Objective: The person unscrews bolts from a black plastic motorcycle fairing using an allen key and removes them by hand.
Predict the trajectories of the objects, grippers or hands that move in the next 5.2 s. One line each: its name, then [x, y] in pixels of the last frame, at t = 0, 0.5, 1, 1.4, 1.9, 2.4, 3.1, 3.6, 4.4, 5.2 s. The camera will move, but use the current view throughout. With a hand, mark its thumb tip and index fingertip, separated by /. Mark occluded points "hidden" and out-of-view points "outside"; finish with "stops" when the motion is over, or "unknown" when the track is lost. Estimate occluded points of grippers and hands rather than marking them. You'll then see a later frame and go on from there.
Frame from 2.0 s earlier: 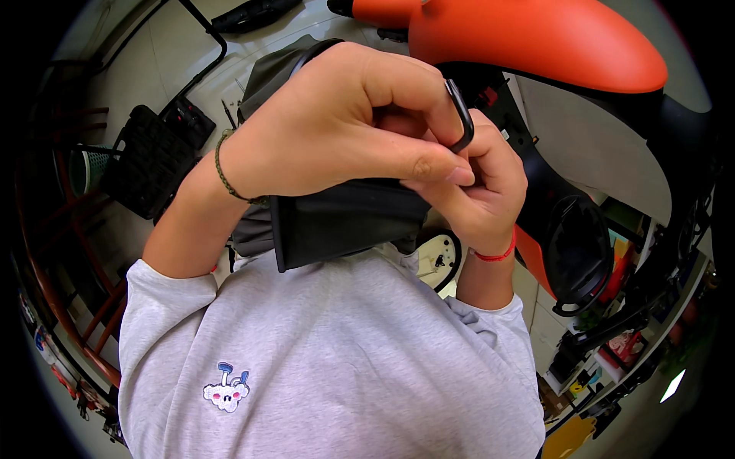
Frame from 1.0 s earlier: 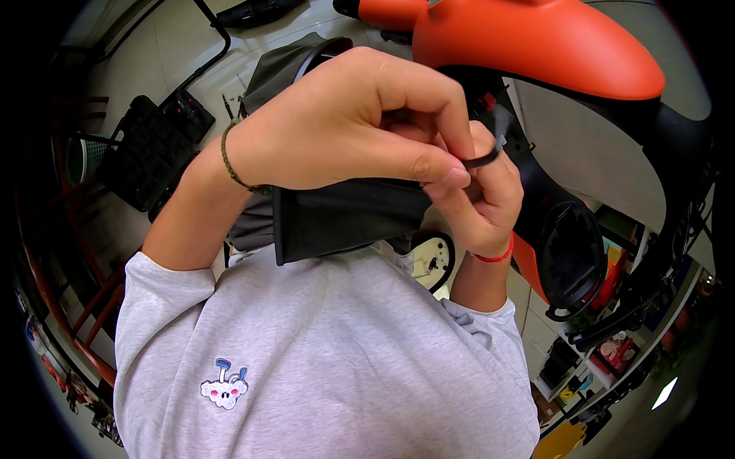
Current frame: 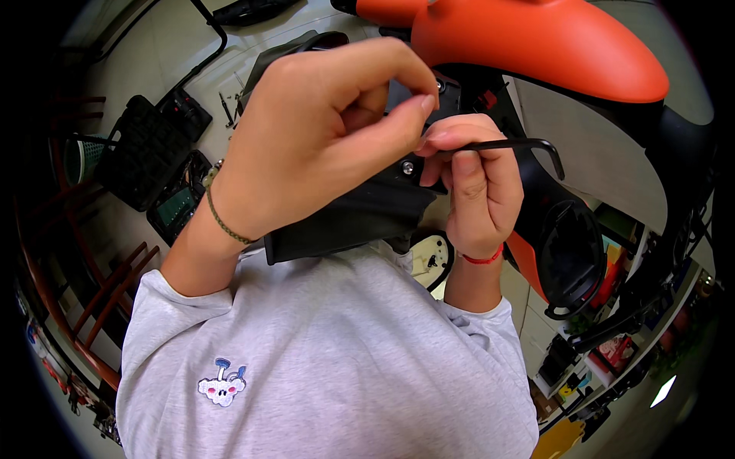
black allen key: [505, 143] [500, 104] [486, 112] [488, 109] [510, 126] [492, 108] [500, 150] [516, 199] [508, 187] [486, 186]
black plastic fairing: [367, 201] [367, 201] [367, 201] [367, 201] [367, 201] [367, 201] [367, 201] [384, 164] [396, 152] [416, 77]
silver bolt: [408, 168] [407, 167] hidden hidden hidden [393, 158] [224, 68] hidden hidden hidden
left hand: [407, 106]/[418, 98] [390, 176]/[403, 162] [392, 186]/[401, 174] [389, 192]/[392, 162] [366, 175]/[379, 152] [356, 163]/[379, 147] [218, 65]/[224, 86] [327, 151]/[329, 154] [325, 194]/[329, 187] [314, 144]/[321, 172]
right hand: [458, 147]/[436, 138] [456, 116]/[436, 107] [458, 122]/[449, 114] [442, 123]/[447, 114] [465, 128]/[458, 112] [459, 121]/[447, 106] [451, 155]/[451, 144] [494, 202]/[477, 176] [497, 186]/[490, 169] unknown

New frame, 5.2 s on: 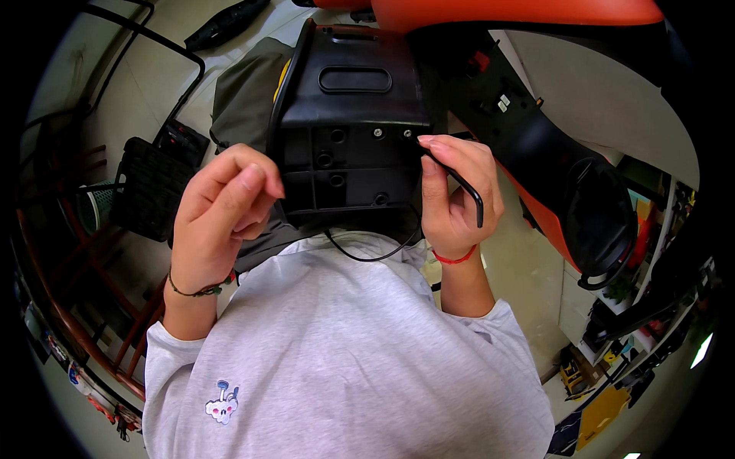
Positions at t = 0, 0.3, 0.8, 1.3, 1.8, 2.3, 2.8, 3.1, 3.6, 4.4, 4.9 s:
black allen key: [467, 166] [457, 167] [470, 170] [467, 174] [464, 178] [475, 151] [459, 143] [457, 154] [465, 156] [465, 143] [476, 154]
left hand: [250, 168]/[268, 193] [346, 182]/[356, 186] [444, 210]/[479, 146] [443, 185]/[424, 168] [439, 210]/[438, 187] [452, 164]/[470, 143] [441, 146]/[461, 129] [429, 154]/[450, 138] [435, 155]/[460, 130] [419, 150]/[441, 124] [400, 128]/[403, 117]

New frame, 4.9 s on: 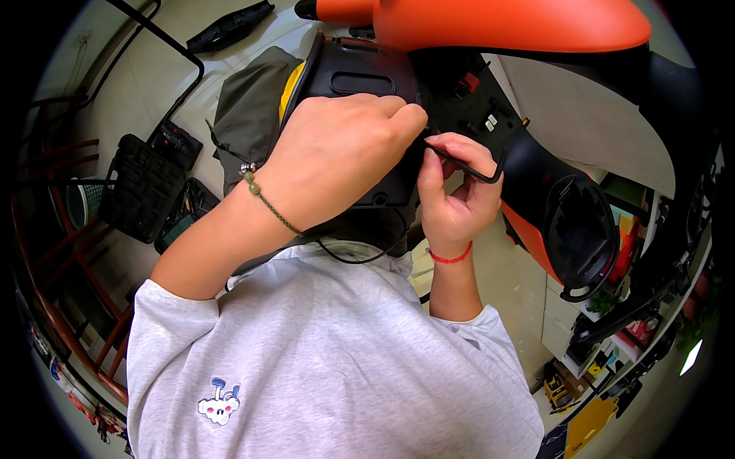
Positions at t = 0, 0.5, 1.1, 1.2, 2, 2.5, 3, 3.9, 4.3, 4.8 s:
black allen key: [465, 168] [480, 174] [477, 170] [471, 168] [427, 170] [426, 195] [433, 207] [423, 174] [446, 172] [427, 174]
left hand: [396, 142]/[401, 131] [403, 141]/[402, 129] [388, 142]/[385, 123] [337, 98]/[344, 112] [384, 138]/[391, 134] [410, 223]/[440, 187] [417, 225]/[412, 197] [398, 188]/[410, 168] [412, 175]/[428, 158] [397, 175]/[415, 162]
right hand: [428, 152]/[448, 142] [450, 162]/[466, 151] [456, 165]/[472, 150] [439, 160]/[455, 145] [400, 153]/[405, 135] [399, 160]/[394, 136] [386, 165]/[393, 138] [388, 150]/[396, 135] [399, 150]/[421, 144] [393, 150]/[398, 132]

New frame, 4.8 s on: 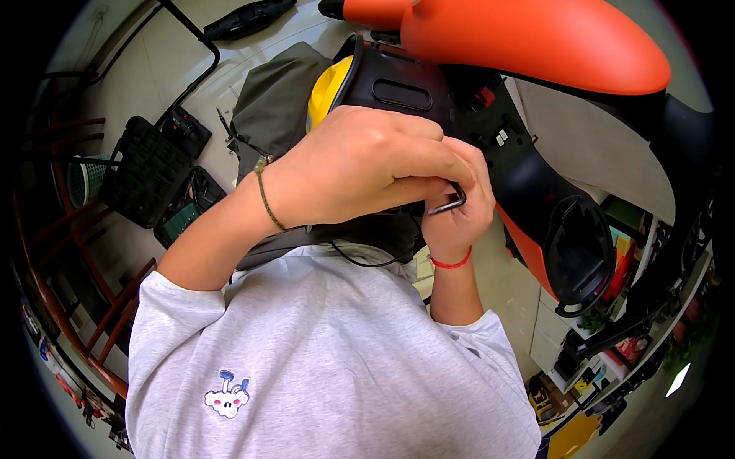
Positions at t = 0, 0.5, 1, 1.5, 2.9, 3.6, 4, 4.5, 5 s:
black allen key: [457, 190] [458, 171] [461, 175] [458, 182] [468, 177] [501, 190] [483, 190] [515, 217] [487, 187]
silver bolt: hidden hidden hidden hidden [429, 146] [438, 153] [321, 106] hidden hidden
left hand: [430, 189]/[450, 179] [446, 176]/[454, 160] [437, 169]/[451, 155] [443, 177]/[456, 162] [400, 155]/[417, 135] [426, 153]/[424, 135] [296, 77]/[323, 96] [348, 162]/[408, 158] [298, 199]/[305, 221]
right hand: [424, 163]/[432, 147] [426, 155]/[436, 140] [418, 157]/[440, 139] [429, 159]/[440, 147] [432, 157]/[449, 141] [474, 175]/[485, 165] [493, 184]/[474, 169] [505, 215]/[473, 193] [460, 185]/[456, 171]

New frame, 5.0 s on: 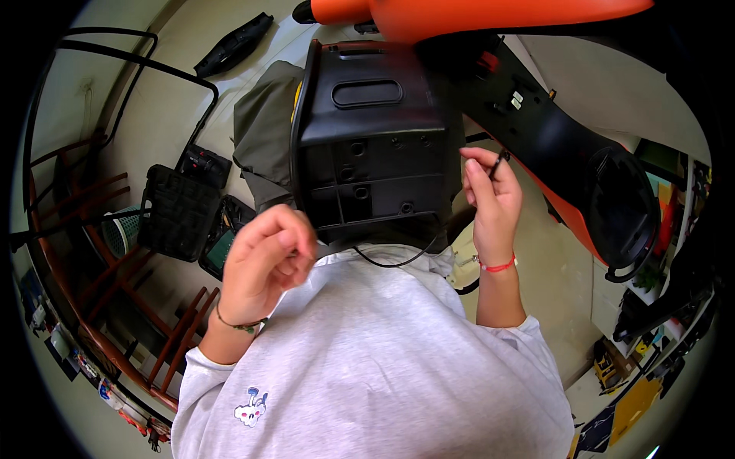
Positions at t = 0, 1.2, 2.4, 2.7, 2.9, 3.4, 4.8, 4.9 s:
black allen key: [497, 164] hidden [435, 151] [427, 164] [395, 166] [381, 156] [430, 141] [426, 146]
black plastic fairing: [370, 140] [335, 162] [326, 161] [315, 160] [312, 160] [322, 152] stops
left hand: [289, 227]/[300, 246] [215, 186]/[233, 200] [228, 187]/[248, 188] [216, 182]/[236, 180] [215, 177]/[234, 172] [222, 172]/[243, 163] [202, 192]/[219, 179] [203, 193]/[219, 176]
right hand: [467, 168]/[461, 154] [254, 267]/[262, 260] [428, 172]/[422, 160] [424, 178]/[418, 167] [390, 171]/[385, 163] [362, 167]/[369, 161] [444, 123]/[413, 116] [445, 125]/[417, 112]

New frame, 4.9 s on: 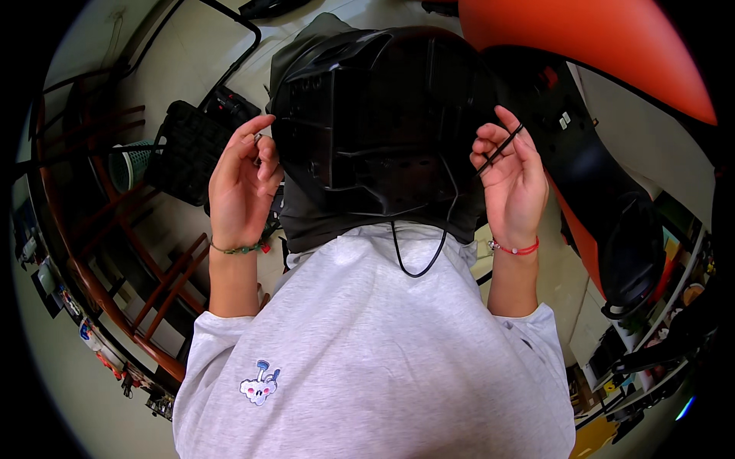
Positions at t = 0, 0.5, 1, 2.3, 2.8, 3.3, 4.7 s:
black allen key: [500, 149] [482, 161] [440, 174] [421, 175] [253, 142] [251, 137] [251, 149]
silver bolt: hidden [283, 148] [293, 158] [319, 166] hidden hidden hidden
bunch of silver bolts: [257, 138] hidden hidden [281, 176] [248, 175] hidden hidden
left hand: [247, 139]/[268, 123] [266, 146]/[278, 141] [278, 155]/[289, 148] [314, 177]/[313, 157] [231, 149]/[256, 136] [225, 149]/[238, 124] [223, 151]/[234, 134]
right hand: [524, 135]/[498, 113] [497, 143]/[473, 136] [462, 156]/[440, 160] [424, 178]/[412, 161] [274, 155]/[272, 142] [273, 148]/[266, 133] [270, 157]/[269, 141]

